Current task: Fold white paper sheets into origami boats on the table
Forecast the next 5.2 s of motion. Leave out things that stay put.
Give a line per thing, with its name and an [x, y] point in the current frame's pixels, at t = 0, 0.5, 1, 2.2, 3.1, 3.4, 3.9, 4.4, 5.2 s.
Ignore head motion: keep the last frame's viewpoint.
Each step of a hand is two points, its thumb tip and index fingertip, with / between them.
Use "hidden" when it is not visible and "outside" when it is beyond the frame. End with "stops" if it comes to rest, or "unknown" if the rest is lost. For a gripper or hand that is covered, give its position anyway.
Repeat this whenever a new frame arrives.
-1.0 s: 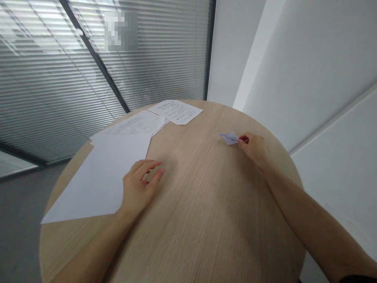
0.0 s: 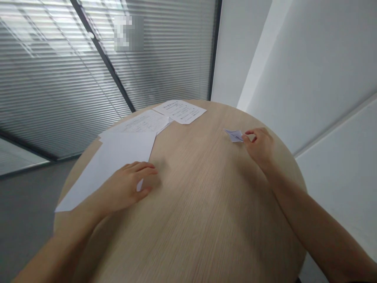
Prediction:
blank white paper sheet: [114, 161] [114, 161] [114, 161] [113, 166] [119, 161] [158, 173] [192, 169] [198, 178] [195, 174]
left hand: [151, 184]/[156, 174] [134, 205]/[140, 183] [132, 197]/[140, 185] [133, 202]/[137, 186] [102, 184]/[110, 175] [147, 197]/[160, 188] [182, 199]/[190, 193] [171, 220]/[180, 173] [173, 195]/[168, 204]
right hand: [244, 135]/[245, 134] [235, 139]/[237, 140] [232, 141]/[234, 142] [154, 198]/[148, 194] [144, 182]/[134, 182] [192, 180]/[187, 161] [222, 187]/[209, 174] [227, 193]/[216, 188] [227, 170]/[231, 184]

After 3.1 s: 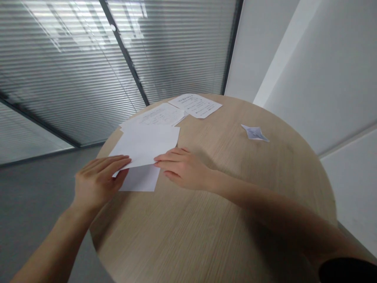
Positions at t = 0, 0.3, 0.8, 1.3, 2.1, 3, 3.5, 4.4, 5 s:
blank white paper sheet: [146, 147] [185, 160] [214, 160] [218, 171] [216, 169] [211, 165] [211, 168] stops
left hand: [126, 168]/[132, 161] [167, 184]/[179, 177] [202, 188]/[208, 184] [187, 207]/[196, 165] [189, 184]/[184, 193] [197, 182]/[201, 170] [204, 194]/[200, 174] [203, 186]/[201, 166] [201, 182]/[199, 166]
right hand: [163, 170]/[153, 169] [210, 172]/[205, 153] [237, 182]/[225, 168] [243, 188]/[231, 182] [244, 166]/[246, 180] [235, 172]/[230, 159] [232, 170]/[228, 163] stops

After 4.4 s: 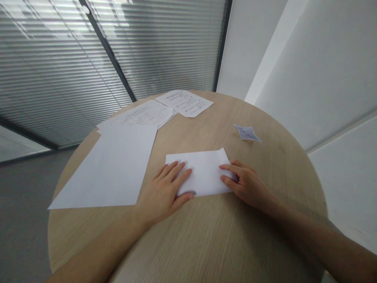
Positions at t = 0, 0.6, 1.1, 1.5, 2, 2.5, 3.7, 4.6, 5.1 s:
blank white paper sheet: [200, 176] [201, 175] [201, 175] [201, 175] [201, 176] [203, 177] [204, 192] [204, 195] [204, 197]
left hand: [193, 195]/[191, 172] [191, 190]/[189, 171] [192, 190]/[190, 172] [192, 190]/[190, 172] [192, 191]/[190, 172] [192, 191]/[190, 173] [173, 166]/[174, 169] [174, 166]/[175, 166] [173, 167]/[166, 161]
right hand: [222, 176]/[218, 169] [222, 175]/[219, 168] [223, 176]/[219, 168] [222, 175]/[219, 168] [223, 176]/[221, 166] [198, 168]/[194, 150] [207, 167]/[211, 170] [187, 160]/[176, 158] [188, 156]/[184, 158]

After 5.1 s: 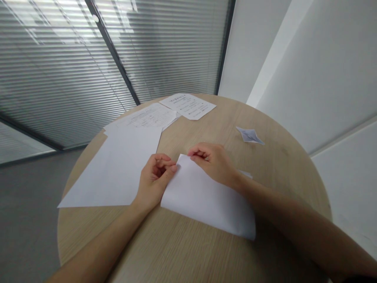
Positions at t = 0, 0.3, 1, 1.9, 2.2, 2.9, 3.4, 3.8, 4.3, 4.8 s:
blank white paper sheet: [207, 198] [208, 198] [210, 199] [207, 208] [203, 209] [188, 175] [197, 194] [196, 193] [191, 166] [191, 168]
left hand: [178, 168]/[170, 162] [176, 167]/[173, 169] [178, 170]/[180, 171] [178, 170]/[178, 170] [176, 171]/[176, 169] [161, 160]/[159, 162] [156, 156]/[150, 155] [162, 159]/[157, 156] [166, 163]/[157, 161] [166, 160]/[158, 161]
right hand: [192, 157]/[188, 159] [192, 157]/[188, 159] [193, 159]/[193, 159] [188, 165]/[188, 166] [187, 166]/[188, 165] [213, 164]/[231, 128] [233, 200]/[223, 197] [238, 193]/[231, 198] [225, 160]/[226, 163] [226, 158]/[228, 160]

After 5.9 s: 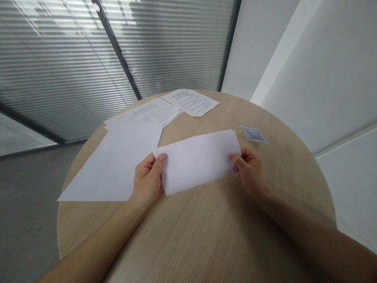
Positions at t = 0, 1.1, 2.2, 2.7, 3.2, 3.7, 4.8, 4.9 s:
right hand: [230, 156]/[235, 160] [230, 156]/[235, 161] [228, 157]/[236, 148] [228, 153]/[227, 156] [228, 152]/[230, 150] [234, 149]/[236, 154] [234, 149]/[238, 157] [234, 149]/[238, 157]

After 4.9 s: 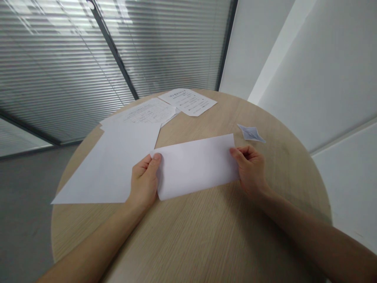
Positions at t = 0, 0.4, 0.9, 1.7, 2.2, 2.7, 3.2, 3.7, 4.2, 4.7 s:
blank white paper sheet: [196, 167] [196, 167] [196, 168] [195, 168] [196, 167] [195, 169] [195, 169] [198, 173] stops
left hand: [162, 154]/[164, 160] [162, 155]/[164, 160] [163, 155]/[163, 158] [163, 156]/[164, 159] [162, 155]/[164, 159] [160, 156]/[162, 160] [160, 155]/[162, 160] [166, 158]/[163, 171] [169, 163]/[172, 160] [169, 162]/[163, 154]
right hand: [232, 149]/[235, 156] [231, 149]/[235, 156] [231, 150]/[236, 157] [232, 150]/[236, 157] [231, 149]/[236, 156] [230, 150]/[237, 155] [229, 150]/[230, 150] [227, 151]/[228, 153] [226, 157]/[225, 159] [226, 158]/[225, 160]

